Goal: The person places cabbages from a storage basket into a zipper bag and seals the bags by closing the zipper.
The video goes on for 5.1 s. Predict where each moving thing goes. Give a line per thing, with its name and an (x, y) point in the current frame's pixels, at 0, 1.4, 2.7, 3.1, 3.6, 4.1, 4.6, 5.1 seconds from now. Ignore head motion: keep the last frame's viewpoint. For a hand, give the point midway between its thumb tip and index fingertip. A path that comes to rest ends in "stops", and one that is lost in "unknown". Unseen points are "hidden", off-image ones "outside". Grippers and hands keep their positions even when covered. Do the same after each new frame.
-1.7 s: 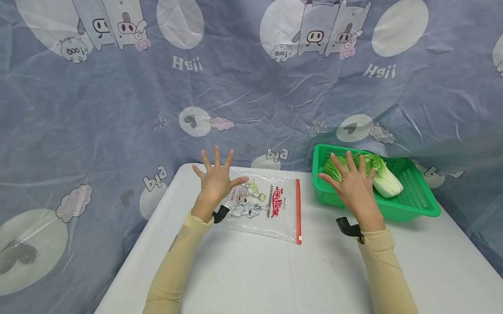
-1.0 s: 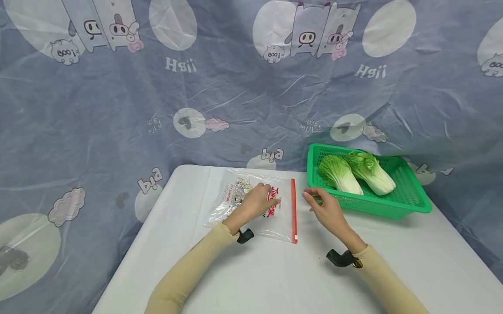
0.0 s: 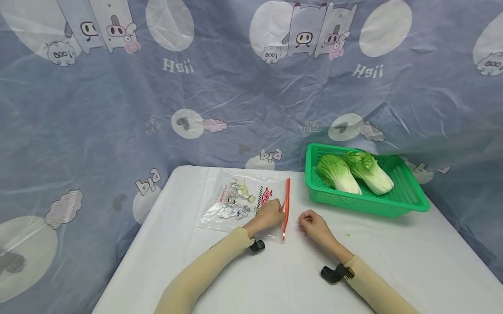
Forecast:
clear printed zipper bag with red seal: (244, 205) (247, 198) (237, 199) stops
napa cabbage: (339, 174) (339, 174) (339, 174) (337, 173) (337, 173) (338, 165) (341, 152) (303, 171)
left hand: (287, 214) (251, 179) (270, 190) (270, 191) (271, 192) (270, 191) (269, 188) (269, 184)
right hand: (306, 220) (286, 206) (348, 172) (349, 176) (347, 182) (347, 173) (352, 150) (308, 177)

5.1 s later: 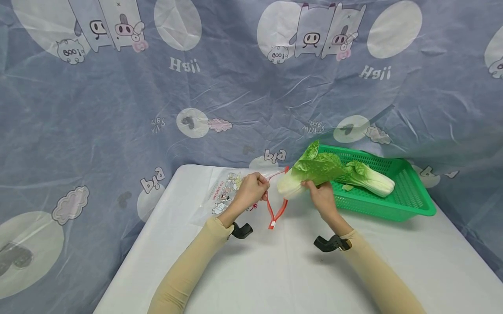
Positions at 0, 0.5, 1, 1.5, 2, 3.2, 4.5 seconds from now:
clear printed zipper bag with red seal: (239, 197) (239, 195) (240, 197) (239, 199) (245, 202) (249, 206) (273, 203)
napa cabbage: (308, 173) (285, 192) (281, 200) (280, 203) (281, 208) (273, 212) (278, 199)
left hand: (274, 185) (278, 183) (278, 183) (277, 182) (284, 184) (289, 190) (282, 182)
right hand: (313, 179) (292, 201) (287, 205) (286, 208) (288, 202) (283, 213) (311, 179)

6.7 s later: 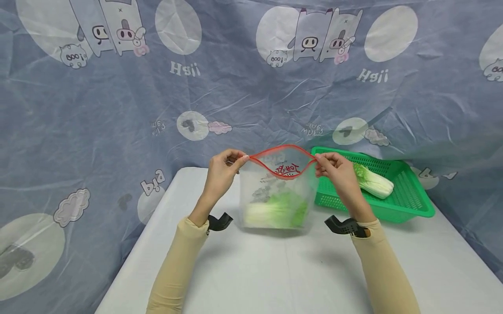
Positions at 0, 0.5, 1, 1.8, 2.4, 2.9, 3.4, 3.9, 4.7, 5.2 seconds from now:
clear printed zipper bag with red seal: (277, 190) (251, 174) (246, 191) (252, 197) stops
napa cabbage: (277, 212) (247, 192) (234, 193) (235, 198) stops
napa cabbage: (366, 180) (366, 180) (366, 180) (366, 180) (366, 180) (366, 179) (366, 179) (371, 166) (386, 149) (356, 149)
left hand: (254, 158) (229, 147) (269, 205) (286, 191) (288, 194) (287, 193) (286, 192) (286, 192) (284, 187) (283, 184)
right hand: (323, 157) (294, 146) (295, 164) (343, 174) (380, 175) (380, 180) (381, 188) (384, 171) (393, 154) (360, 155)

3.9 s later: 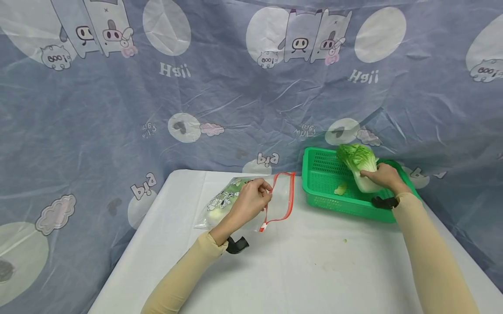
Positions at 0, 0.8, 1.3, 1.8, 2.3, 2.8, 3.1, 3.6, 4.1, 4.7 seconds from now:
napa cabbage: (362, 167) (375, 150) (345, 151) (308, 168) (288, 184) (285, 196) (285, 199) (281, 208) (280, 210) (276, 206)
right hand: (375, 171) (384, 154) (351, 156) (313, 176) (296, 190) (294, 200) (293, 202) (287, 207) (284, 204) (289, 212)

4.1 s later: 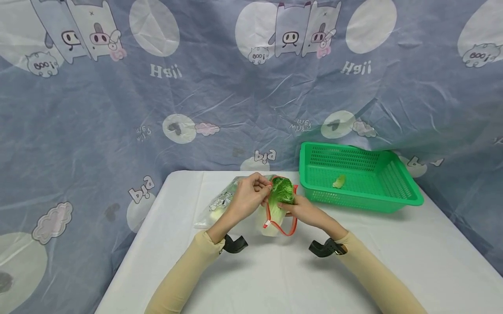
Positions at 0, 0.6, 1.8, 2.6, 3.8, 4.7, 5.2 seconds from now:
clear printed zipper bag with red seal: (243, 204) (245, 205) (247, 206) (256, 205) (253, 194) (245, 184) (236, 187)
napa cabbage: (226, 201) (226, 201) (226, 201) (234, 214) (237, 207) (235, 204) (225, 207)
napa cabbage: (277, 206) (274, 202) (272, 206) (266, 202) (264, 194) (252, 182) (242, 185)
left hand: (277, 188) (271, 181) (275, 186) (264, 178) (242, 200) (224, 156) (224, 153)
right hand: (282, 200) (288, 207) (290, 199) (299, 181) (302, 161) (299, 162) (289, 169)

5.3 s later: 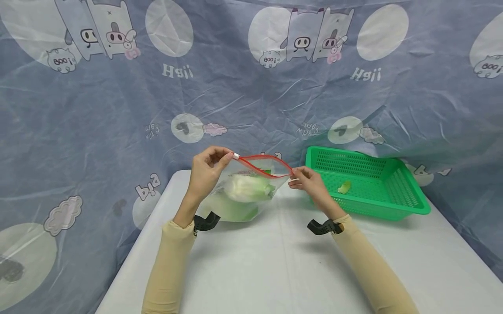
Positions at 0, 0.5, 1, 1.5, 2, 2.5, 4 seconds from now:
clear printed zipper bag with red seal: (244, 189) (244, 199) (247, 200) (242, 192) (244, 191) (247, 193) (243, 214)
napa cabbage: (250, 188) (257, 196) (258, 198) (252, 189) (251, 187) (252, 191) (259, 209)
left hand: (238, 156) (261, 169) (263, 170) (241, 157) (238, 156) (251, 163) (292, 248)
right hand: (297, 170) (274, 172) (268, 174) (287, 176) (298, 179) (296, 177) (281, 180)

